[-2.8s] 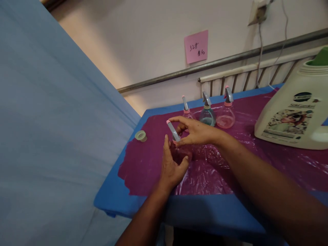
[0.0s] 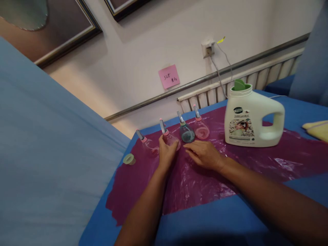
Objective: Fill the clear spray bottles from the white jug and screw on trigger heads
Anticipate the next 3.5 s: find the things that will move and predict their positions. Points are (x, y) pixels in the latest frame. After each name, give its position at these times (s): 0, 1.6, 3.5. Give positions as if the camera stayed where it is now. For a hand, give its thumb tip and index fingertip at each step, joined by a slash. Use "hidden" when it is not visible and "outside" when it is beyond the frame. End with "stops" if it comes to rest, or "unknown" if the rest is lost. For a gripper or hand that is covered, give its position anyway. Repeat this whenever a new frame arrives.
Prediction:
right hand: (187, 151)/(183, 149) (191, 155)/(184, 140) (190, 154)/(189, 139)

